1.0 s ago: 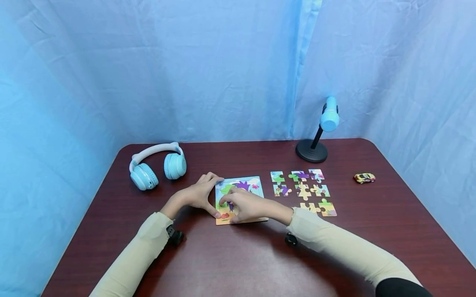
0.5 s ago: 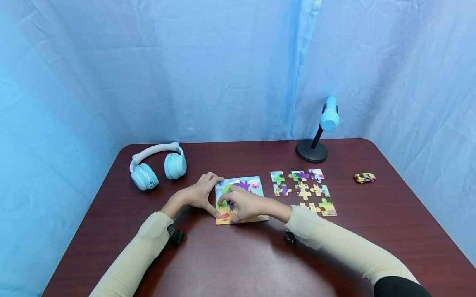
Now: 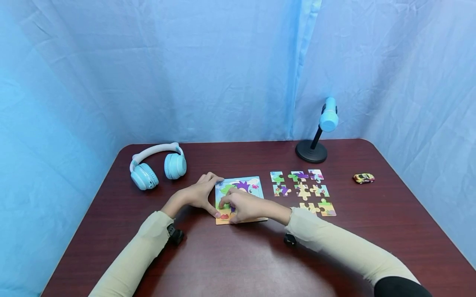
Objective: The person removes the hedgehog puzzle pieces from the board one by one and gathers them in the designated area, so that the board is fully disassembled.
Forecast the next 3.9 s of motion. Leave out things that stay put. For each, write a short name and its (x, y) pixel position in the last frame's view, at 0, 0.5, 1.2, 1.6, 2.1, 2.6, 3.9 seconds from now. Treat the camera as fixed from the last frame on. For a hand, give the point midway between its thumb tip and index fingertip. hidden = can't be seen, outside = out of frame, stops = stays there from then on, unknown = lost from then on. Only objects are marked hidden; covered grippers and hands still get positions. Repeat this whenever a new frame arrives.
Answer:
orange and green corner puzzle piece: (226, 213) (234, 216) (258, 215) (276, 213) (286, 214) (286, 213) (284, 210)
right hand: (229, 214) (238, 217) (259, 217) (276, 215) (286, 216) (289, 215) (287, 211)

